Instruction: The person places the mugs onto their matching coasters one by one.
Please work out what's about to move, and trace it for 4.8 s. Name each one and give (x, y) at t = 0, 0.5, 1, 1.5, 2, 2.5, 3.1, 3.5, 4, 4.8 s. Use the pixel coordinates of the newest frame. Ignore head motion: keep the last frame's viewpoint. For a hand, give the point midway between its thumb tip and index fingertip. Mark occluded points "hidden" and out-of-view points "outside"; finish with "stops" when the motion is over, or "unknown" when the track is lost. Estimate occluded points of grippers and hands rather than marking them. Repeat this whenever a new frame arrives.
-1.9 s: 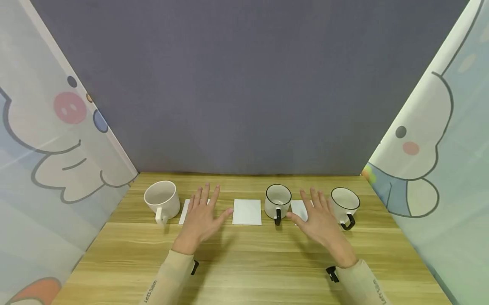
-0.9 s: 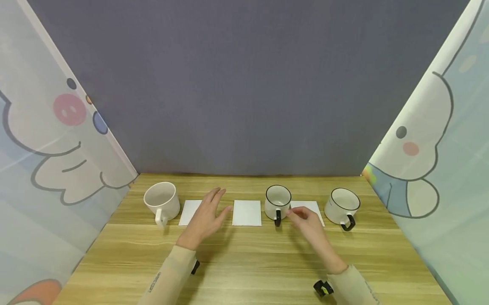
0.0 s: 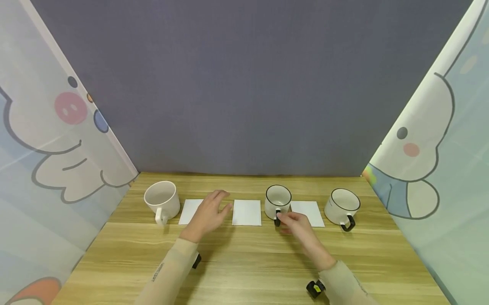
left hand: (229, 203) (234, 208) (236, 212) (235, 216) (235, 220) stops
right hand: (279, 220) (277, 219) (275, 220) (275, 219) (274, 220) (274, 219) (275, 220) (274, 219) (274, 216) (269, 213)

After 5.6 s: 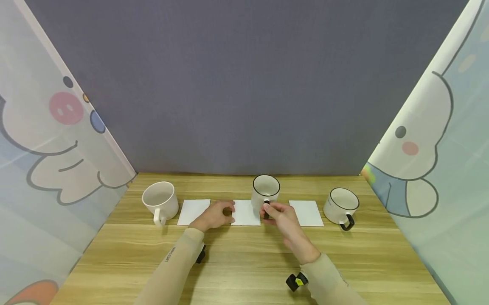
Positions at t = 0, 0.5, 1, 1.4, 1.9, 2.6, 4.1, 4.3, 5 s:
small white mug with black rim and handle: (266, 193) (262, 193) (258, 194) (254, 196) (251, 198) (247, 199) stops
right hand: (262, 210) (258, 208) (252, 209) (248, 210) (245, 210) (239, 215) (248, 221) (250, 221) (272, 213)

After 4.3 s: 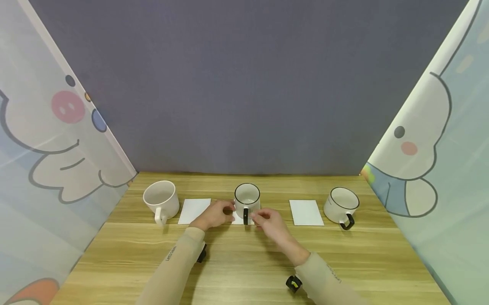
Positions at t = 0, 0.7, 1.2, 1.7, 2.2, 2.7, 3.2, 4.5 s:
right hand: (251, 220) (273, 212) (285, 212) (301, 209) (323, 203) (344, 201) (356, 206) (348, 220)

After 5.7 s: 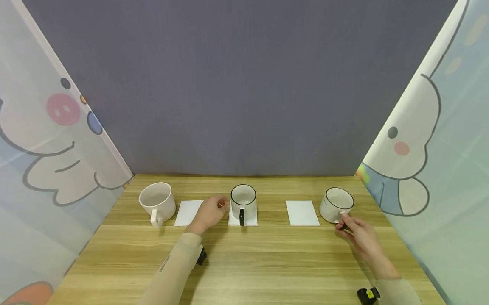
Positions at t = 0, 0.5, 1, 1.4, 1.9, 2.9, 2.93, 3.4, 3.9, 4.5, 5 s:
left hand: (225, 207) (222, 194) (233, 188) (247, 186) (266, 184) (287, 199) (287, 199) (290, 206) (293, 212) (291, 220) (291, 220)

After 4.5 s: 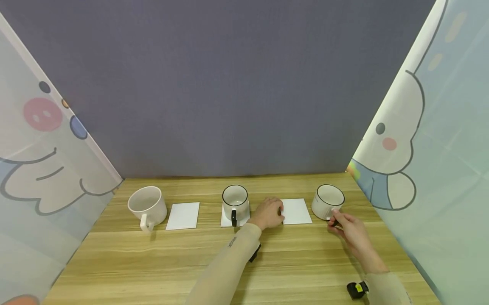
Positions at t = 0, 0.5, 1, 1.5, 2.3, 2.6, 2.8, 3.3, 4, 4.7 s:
wide white mug with black rim and handle: (328, 202) (327, 203) (327, 202) (327, 201) (327, 199) (327, 198) (327, 196) (328, 192) (322, 189) (317, 188)
right hand: (335, 218) (334, 218) (335, 220) (334, 216) (336, 214) (336, 212) (336, 212) (335, 209) (329, 206) (324, 204)

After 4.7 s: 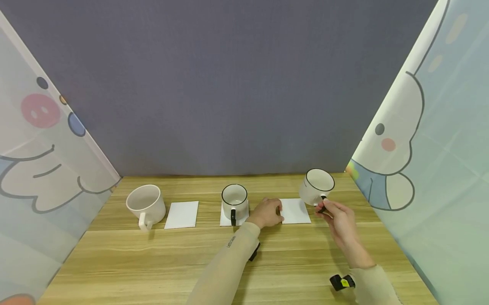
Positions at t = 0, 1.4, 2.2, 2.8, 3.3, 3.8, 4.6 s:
wide white mug with black rim and handle: (317, 188) (304, 193) (298, 198) stops
right hand: (324, 204) (309, 209) (303, 213) (301, 217) stops

